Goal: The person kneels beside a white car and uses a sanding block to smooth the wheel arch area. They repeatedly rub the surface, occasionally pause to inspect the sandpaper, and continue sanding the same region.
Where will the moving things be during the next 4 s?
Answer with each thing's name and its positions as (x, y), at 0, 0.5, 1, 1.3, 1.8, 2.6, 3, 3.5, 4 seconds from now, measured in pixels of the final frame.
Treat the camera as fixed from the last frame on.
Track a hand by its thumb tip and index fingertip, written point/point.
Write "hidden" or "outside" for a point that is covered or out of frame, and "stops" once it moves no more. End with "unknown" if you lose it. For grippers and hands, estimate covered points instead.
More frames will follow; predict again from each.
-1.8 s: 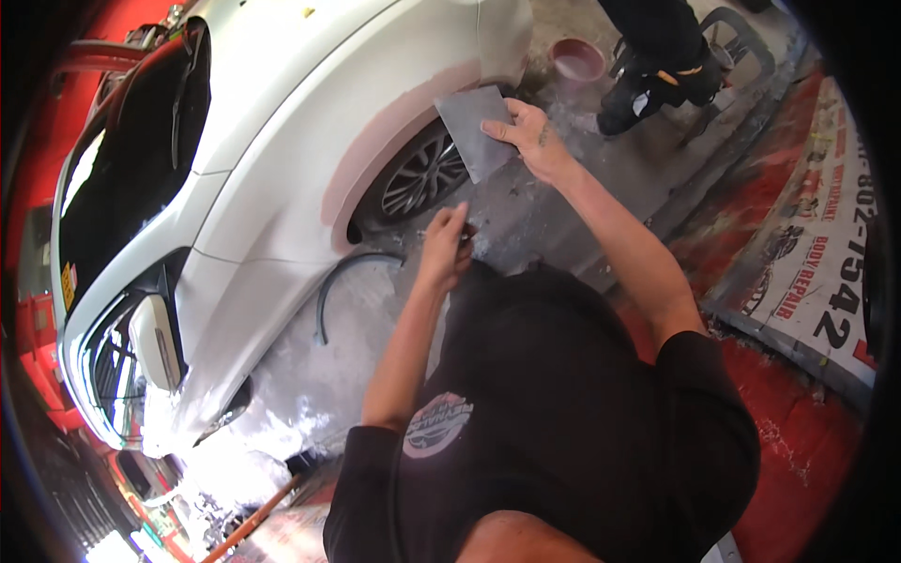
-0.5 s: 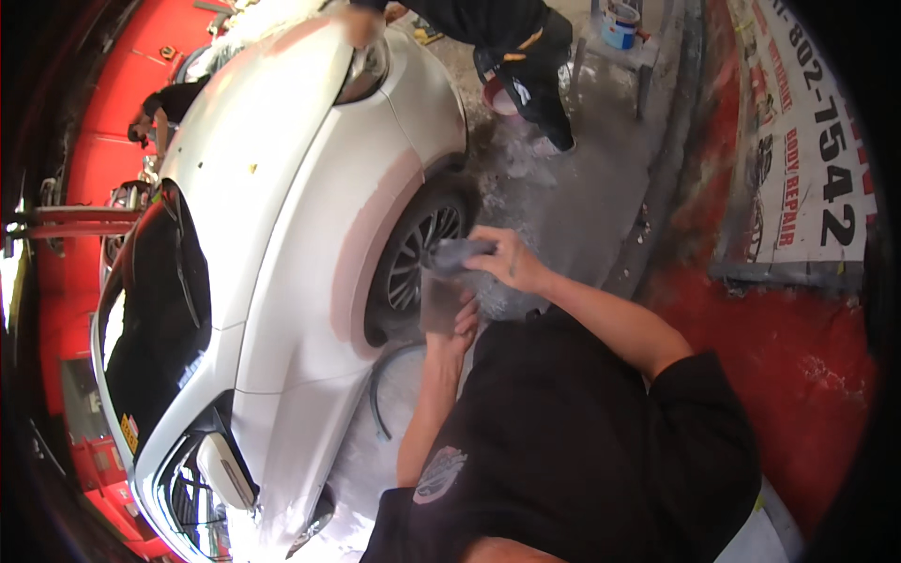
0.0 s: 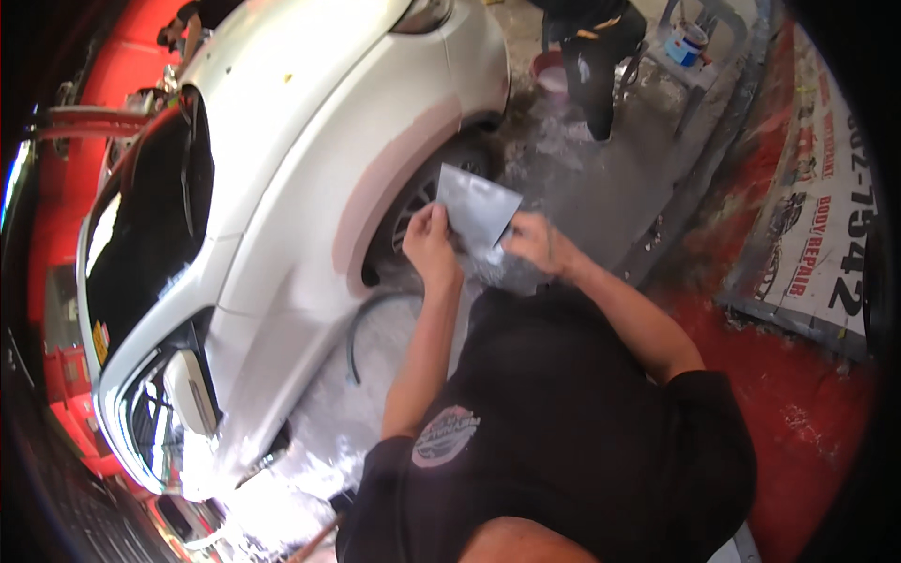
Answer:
flat metal putty spreader: (476, 207) (485, 242) (626, 173) (635, 208) (644, 252) (723, 197) (739, 128) (744, 51) (724, 25)
flat metal putty spreader: (489, 252) (571, 226) (630, 209) hidden hidden hidden (739, 145) (746, 66) hidden
left hand: (439, 209)/(441, 205) (484, 242)/(483, 233) (415, 294)/(420, 295) (476, 320)/(474, 315) (651, 213)/(667, 227) unknown
right hand: (507, 238)/(495, 226) (494, 255)/(503, 249) (634, 188)/(637, 193) (610, 315)/(618, 312) (643, 259)/(650, 262) (727, 196)/(729, 208) (743, 131)/(744, 140) (752, 54)/(749, 64) (727, 23)/(720, 19)

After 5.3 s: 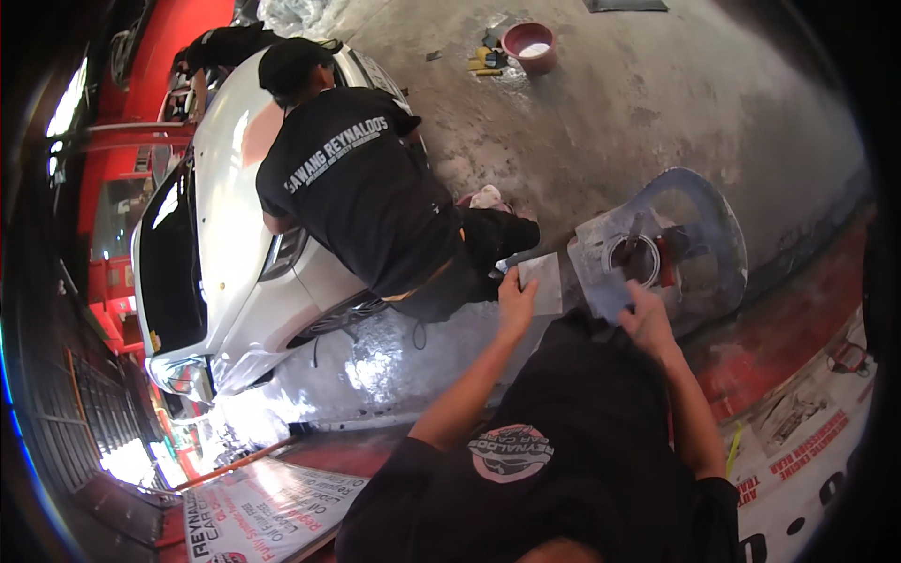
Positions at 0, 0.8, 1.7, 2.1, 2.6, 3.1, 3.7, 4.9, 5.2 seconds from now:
flat metal putty spreader: (539, 284) (587, 231) (549, 302) (511, 330) (577, 320) (548, 326) (553, 321) (565, 328) (559, 329)
flat metal putty spreader: (608, 296) (601, 229) (644, 296) (679, 330) (593, 280) (543, 290) (554, 289) (567, 297) (561, 297)
filler-coated mixing spatula: (632, 239) (632, 239) (632, 239) (632, 239) (632, 239) (631, 231) (635, 265) (643, 281) (632, 273)
left hand: (537, 278)/(535, 274) (567, 235)/(580, 209) (549, 284)/(559, 288) (509, 310)/(509, 312) (565, 299)/(574, 294) (541, 310)/(542, 303) (551, 308)/(548, 301) (562, 317)/(561, 308) (558, 317)/(557, 309)
right hand: (624, 305)/(625, 292) (597, 257)/(585, 222) (649, 286)/(646, 274) (686, 318)/(689, 311) (597, 302)/(594, 298) (624, 234)/(634, 218) (644, 291)/(636, 269) (649, 306)/(644, 286) (645, 295)/(639, 274)

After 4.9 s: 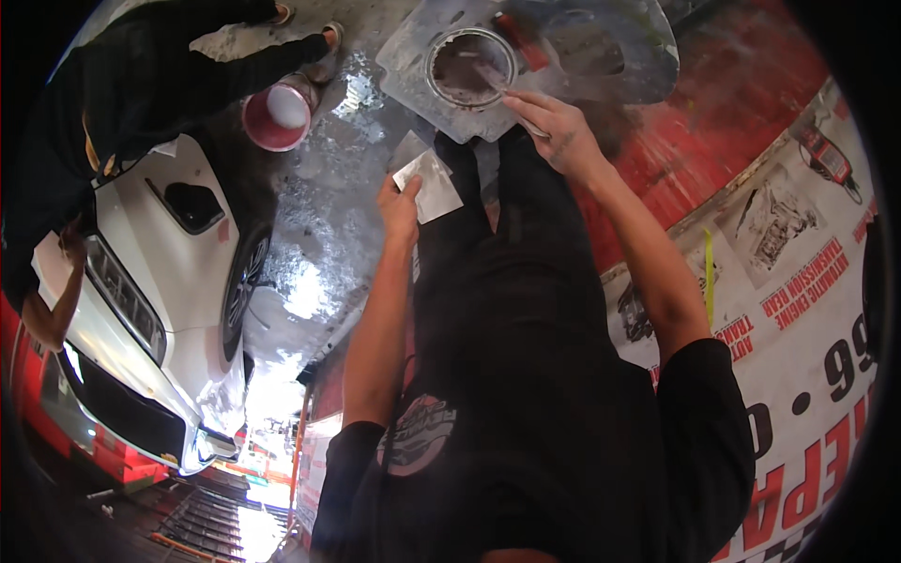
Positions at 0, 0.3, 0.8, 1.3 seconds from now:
flat metal putty spreader: (429, 187) (423, 190) (427, 146) (421, 129)
left hand: (417, 177)/(411, 165) (413, 179)/(407, 167) (417, 135)/(415, 124) (416, 117)/(413, 109)
right hand: (526, 120)/(506, 98) (514, 107)/(491, 84) stops

